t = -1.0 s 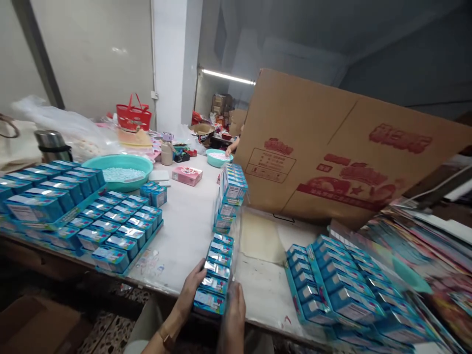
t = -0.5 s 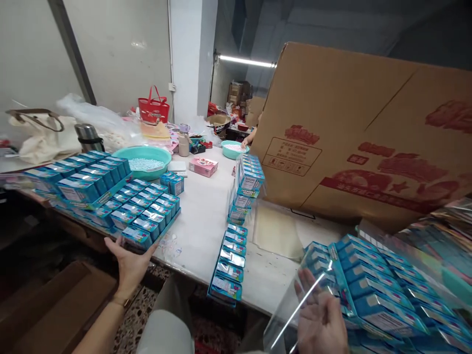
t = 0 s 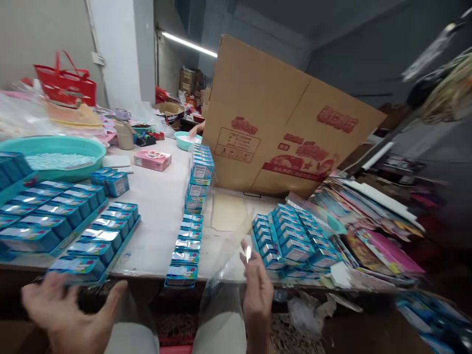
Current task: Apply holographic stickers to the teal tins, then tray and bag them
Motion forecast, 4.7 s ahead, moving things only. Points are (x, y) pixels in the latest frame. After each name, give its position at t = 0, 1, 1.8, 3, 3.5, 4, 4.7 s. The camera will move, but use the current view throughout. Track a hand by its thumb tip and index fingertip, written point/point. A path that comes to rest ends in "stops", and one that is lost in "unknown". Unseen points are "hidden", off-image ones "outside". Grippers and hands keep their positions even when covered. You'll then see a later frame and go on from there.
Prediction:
clear plastic bag: (225, 280) (225, 339) (186, 310) outside outside outside outside
left hand: (131, 274)/(72, 260) (190, 305)/(193, 280) (163, 261)/(159, 264) (162, 258)/(154, 271) (181, 258)/(185, 265) unknown
right hand: (248, 267)/(237, 257) (236, 305)/(240, 324) (237, 339)/(235, 346) outside (214, 285)/(197, 283) (208, 308)/(186, 309) (208, 264)/(204, 268)

